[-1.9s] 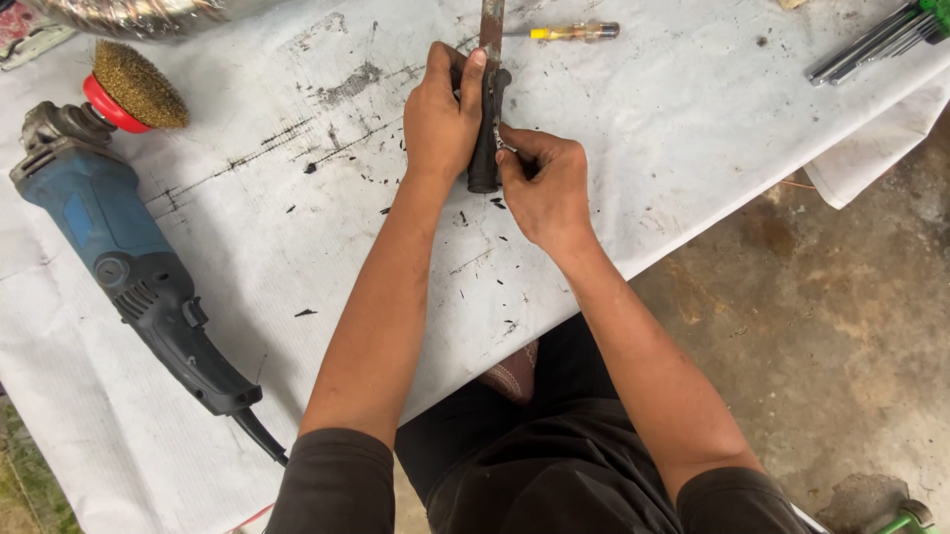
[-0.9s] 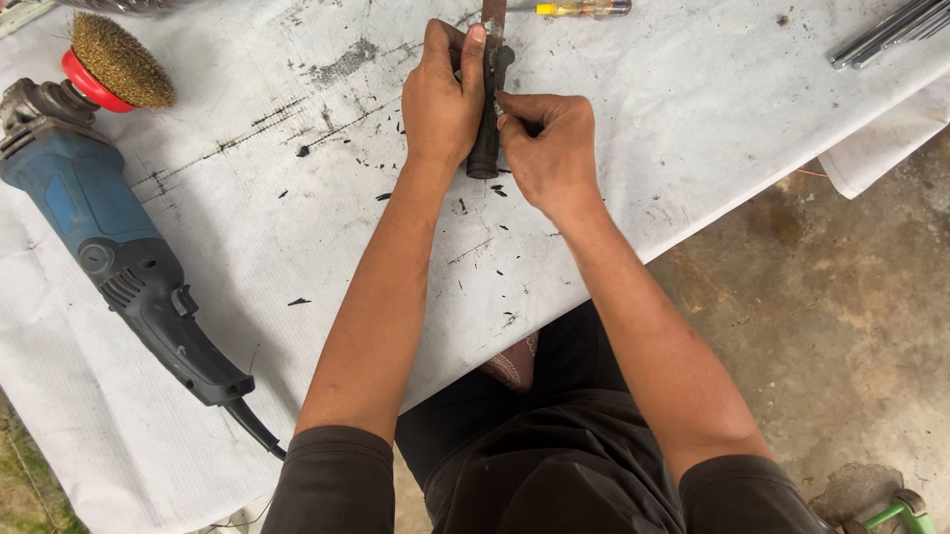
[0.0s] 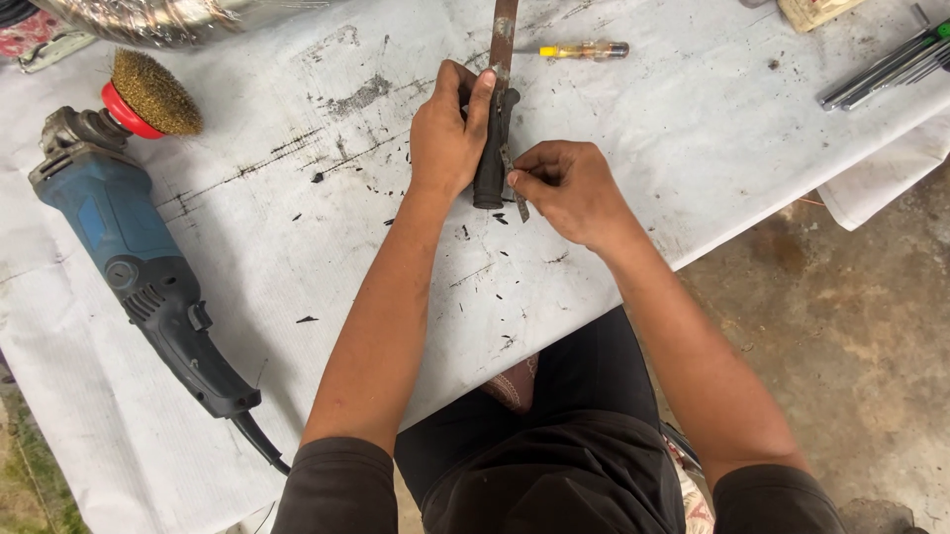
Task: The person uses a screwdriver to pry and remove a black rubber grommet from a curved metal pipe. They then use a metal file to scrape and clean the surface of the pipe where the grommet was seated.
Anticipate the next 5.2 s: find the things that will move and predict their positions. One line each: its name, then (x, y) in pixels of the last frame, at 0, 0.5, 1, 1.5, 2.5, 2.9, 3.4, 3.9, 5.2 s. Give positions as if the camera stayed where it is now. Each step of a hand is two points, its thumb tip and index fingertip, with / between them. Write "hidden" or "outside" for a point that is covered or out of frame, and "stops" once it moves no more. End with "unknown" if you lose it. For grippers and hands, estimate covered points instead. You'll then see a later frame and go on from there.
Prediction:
right hand: (511, 176)/(512, 183) (511, 164)/(514, 178) (506, 174)/(507, 190) (507, 172)/(506, 186) (505, 154)/(505, 177) (505, 151)/(520, 180) (502, 142)/(509, 169) (514, 171)/(512, 183) (506, 155)/(503, 172)

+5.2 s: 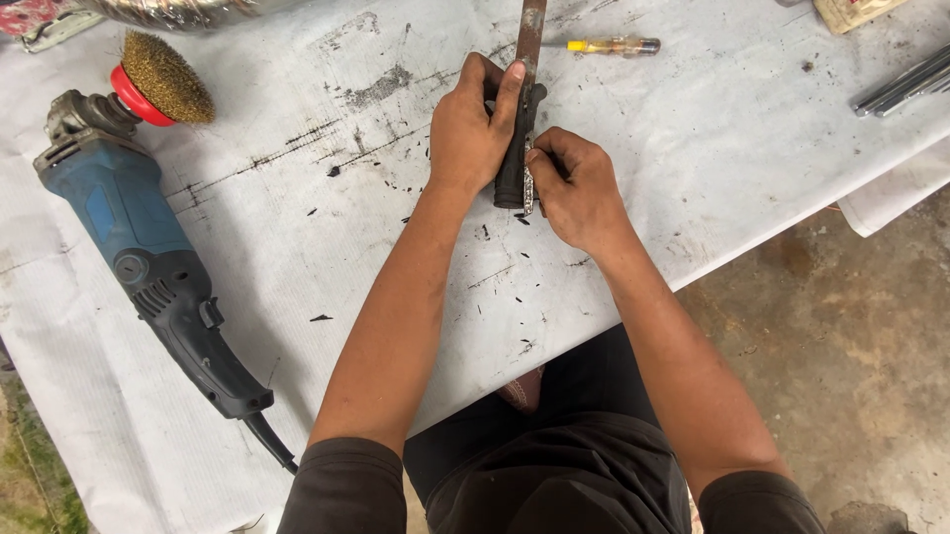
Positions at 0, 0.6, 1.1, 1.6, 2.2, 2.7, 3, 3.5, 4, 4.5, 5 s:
small thin metal blade: (528, 175) (527, 169) (527, 129) (547, 142) (538, 122) (532, 132) (530, 148) (527, 155) (522, 135) (527, 135) (529, 166)
right hand: (534, 153)/(530, 171) (529, 135)/(530, 154) (530, 146)/(534, 153) (550, 155)/(548, 133) (551, 131)/(536, 118) (542, 140)/(528, 138) (538, 156)/(525, 146) (533, 165)/(520, 151) (533, 143)/(514, 146) (535, 147)/(545, 175) (528, 172)/(545, 202)

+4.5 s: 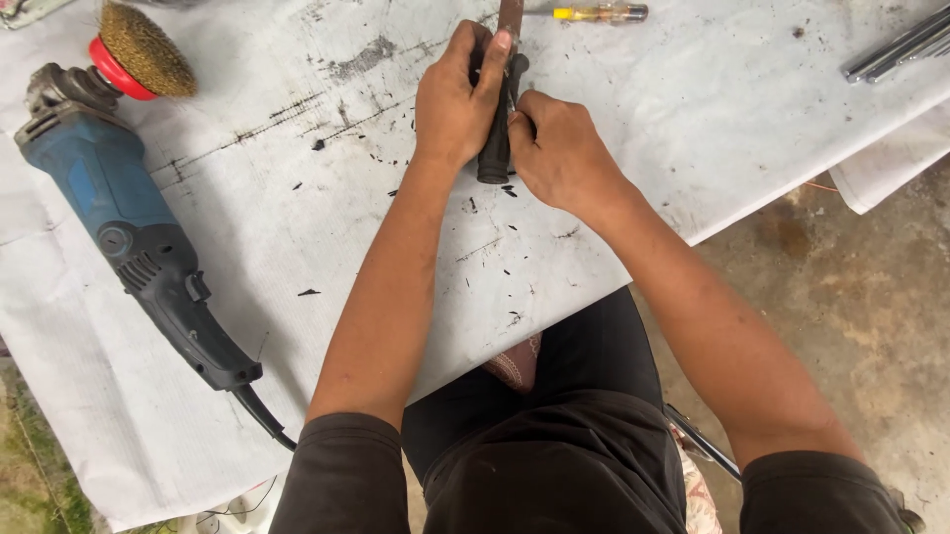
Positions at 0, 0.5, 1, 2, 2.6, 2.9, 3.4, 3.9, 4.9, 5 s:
rusty curved metal pipe with black rubber grip: (511, 43) (513, 52) (501, 49) (500, 47) (506, 54) (503, 57) (504, 54) (515, 20) (519, 33) (518, 31)
small thin metal blade: (511, 102) (512, 133) (509, 136) (502, 117) (509, 123) (505, 92) (516, 113) (563, 43) (541, 76) (541, 83)
left hand: (503, 36)/(487, 65) (505, 42)/(493, 68) (470, 37)/(471, 26) (495, 190)/(472, 129) (511, 189)/(484, 127) (504, 186)/(480, 128) (502, 188)/(480, 129) (525, 81)/(509, 18) (479, 61)/(499, 58) (479, 57)/(501, 60)
right hand: (519, 115)/(529, 144) (512, 141)/(529, 170) (501, 113)/(513, 141) (515, 115)/(516, 118) (511, 132)/(520, 170) (508, 98)/(524, 139) (521, 126)/(521, 122) (566, 56)/(551, 46) (544, 84)/(541, 39) (547, 105)/(546, 50)

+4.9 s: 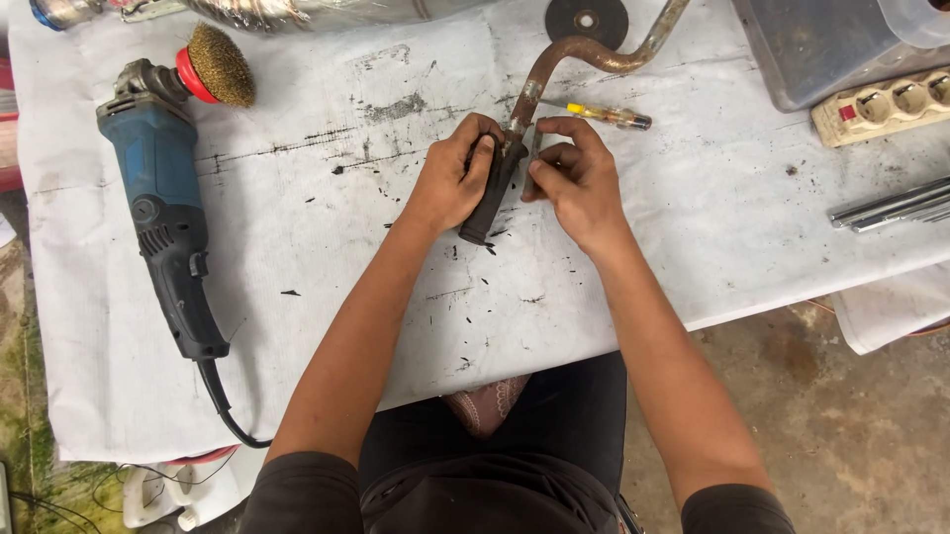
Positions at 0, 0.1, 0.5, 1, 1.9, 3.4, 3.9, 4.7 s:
rusty curved metal pipe with black rubber grip: (520, 122) (518, 121) (518, 121) (514, 125) (514, 134) (507, 149) stops
small thin metal blade: (533, 160) (532, 166) (514, 169) (507, 175) (501, 201) (487, 217) stops
left hand: (481, 137)/(499, 137) (481, 134)/(501, 140) (486, 129)/(494, 140) (493, 131)/(482, 148) (496, 134)/(483, 151) (493, 141)/(477, 160) stops
right hand: (534, 167)/(539, 130) (534, 185)/(542, 140) (530, 185)/(515, 170) (520, 187)/(503, 180) (509, 217)/(496, 205) (493, 234)/(492, 256) (492, 228)/(482, 231) (489, 231)/(477, 239)

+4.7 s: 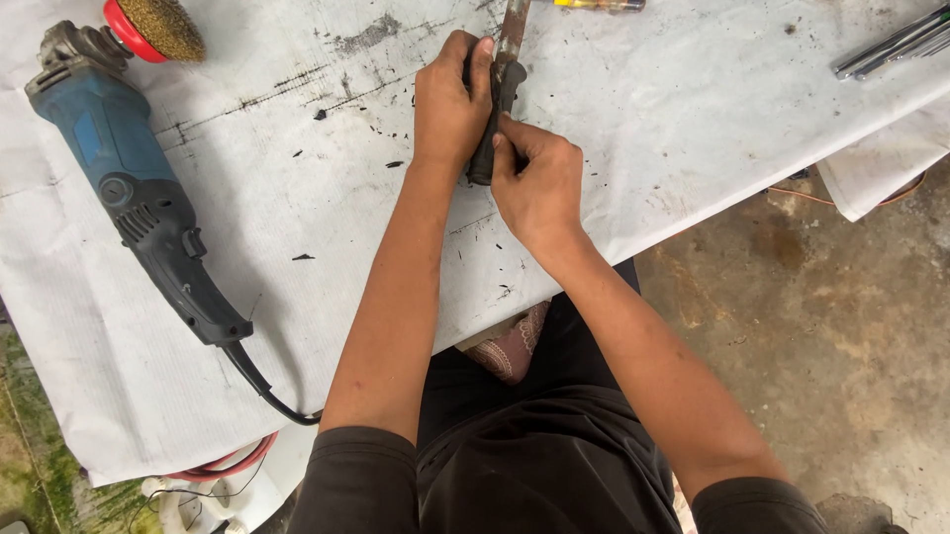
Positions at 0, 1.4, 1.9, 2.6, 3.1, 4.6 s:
right hand: (508, 141)/(496, 153) (507, 118)/(508, 138) (504, 124)/(506, 120) (501, 121)/(502, 116) (511, 132)/(500, 148) (506, 153)/(487, 137)

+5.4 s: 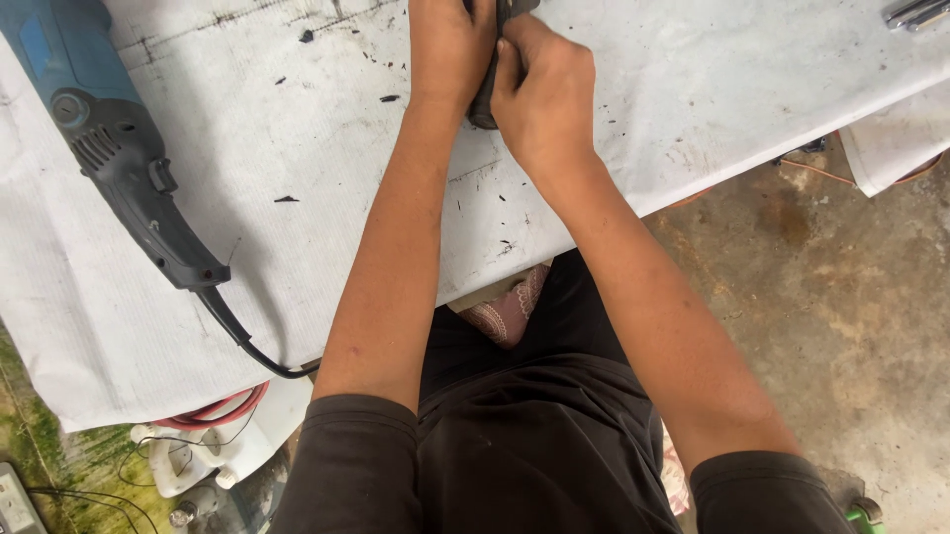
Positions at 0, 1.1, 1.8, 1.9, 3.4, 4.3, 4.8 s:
small thin metal blade: hidden (514, 32) (525, 27) (527, 41) (528, 53) (543, 38) (523, 24)
right hand: (516, 49)/(508, 65) (515, 49)/(516, 59) (532, 50)/(518, 81) (531, 56)/(517, 89) (528, 47)/(528, 60) (541, 35)/(528, 21) (535, 37)/(519, 23)

